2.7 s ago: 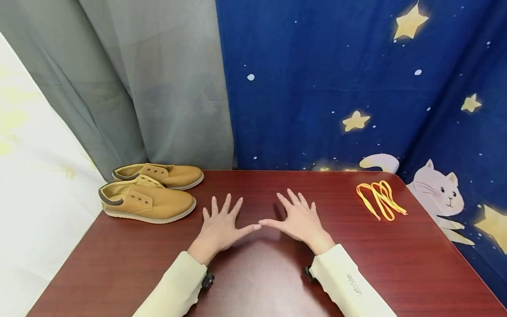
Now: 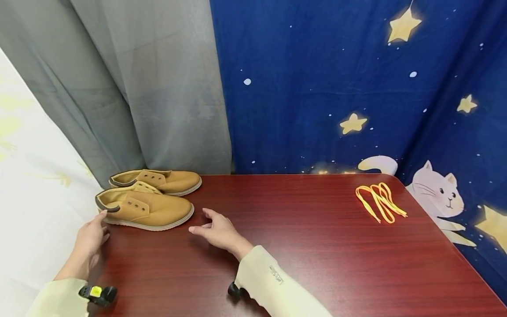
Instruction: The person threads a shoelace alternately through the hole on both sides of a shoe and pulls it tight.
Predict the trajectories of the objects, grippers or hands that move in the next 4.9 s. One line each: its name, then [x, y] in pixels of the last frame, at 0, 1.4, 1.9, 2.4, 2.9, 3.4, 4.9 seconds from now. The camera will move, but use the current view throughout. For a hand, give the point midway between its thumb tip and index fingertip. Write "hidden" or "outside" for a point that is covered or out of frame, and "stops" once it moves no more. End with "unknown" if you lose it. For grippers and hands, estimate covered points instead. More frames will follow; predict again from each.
tan leather shoe: [146, 210] [146, 209] [151, 210] [173, 207] [214, 200] [246, 201] [276, 213]
right hand: [190, 219] [176, 213] [183, 212] [206, 208] [250, 203] [284, 204] [312, 213]

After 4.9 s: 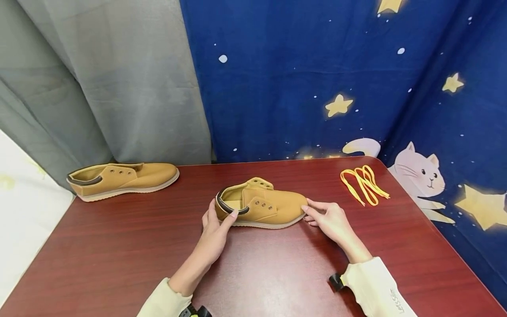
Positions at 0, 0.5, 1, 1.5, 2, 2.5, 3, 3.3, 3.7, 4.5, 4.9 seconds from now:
yellow-orange shoelace: [356, 186] [356, 186] [356, 186] [356, 186] [356, 186] [358, 184] [355, 184] [347, 186] [343, 189] [332, 222] [321, 223]
left hand: [218, 204] [218, 207] [233, 198] [255, 198] [263, 201] [265, 204] [265, 204] [266, 205] [266, 205] [264, 205] [261, 207]
right hand: [299, 203] [302, 202] [318, 201] [334, 197] [354, 196] [356, 199] [353, 205] [352, 205] [346, 206] [324, 201] [316, 199]

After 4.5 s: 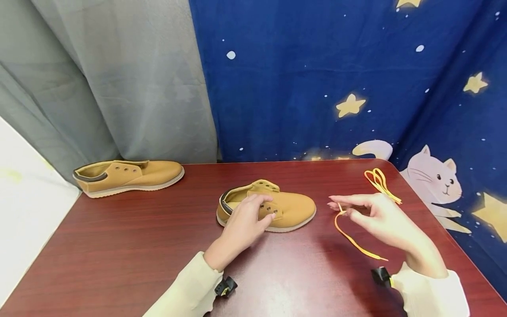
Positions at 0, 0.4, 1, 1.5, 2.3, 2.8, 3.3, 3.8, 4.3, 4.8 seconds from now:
yellow-orange shoelace: [342, 230] [331, 232] [308, 229] [292, 239] [291, 241] stops
left hand: [270, 208] [266, 210] [265, 217] [265, 216] [265, 217] [265, 216] [257, 210] [261, 217] [270, 213] [270, 206]
right hand: [333, 206] [326, 204] [283, 213] [275, 223] [271, 223] [271, 219] [270, 219] [270, 219] [272, 219] [274, 213]

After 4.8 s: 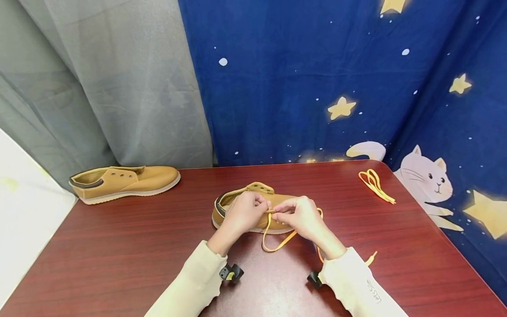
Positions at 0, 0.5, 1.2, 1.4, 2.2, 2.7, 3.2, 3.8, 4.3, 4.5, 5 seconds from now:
yellow-orange shoelace: [281, 243] [282, 241] [280, 233] [279, 230] [273, 224] [272, 219] [272, 224] stops
left hand: [264, 207] [268, 209] [266, 188] [267, 182] [255, 149] [240, 121] [263, 163] [267, 198] [262, 201] stops

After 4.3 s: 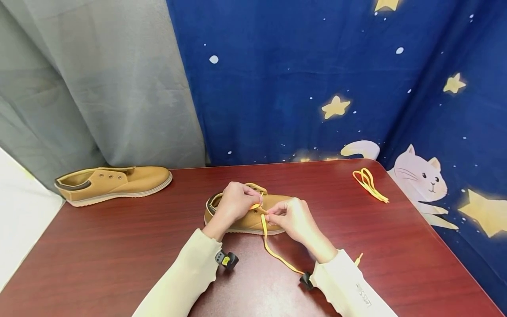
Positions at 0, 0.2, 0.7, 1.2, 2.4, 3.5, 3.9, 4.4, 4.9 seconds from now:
yellow-orange shoelace: [265, 229] [265, 229] [266, 230] [266, 229] [266, 229] [266, 227] [267, 227] [266, 224] [263, 211]
left hand: [256, 202] [256, 201] [255, 199] [255, 199] [256, 197] [249, 189] stops
right hand: [261, 217] [262, 217] [262, 215] [262, 194] [258, 192] [257, 186] [257, 186] [262, 157] [277, 116]

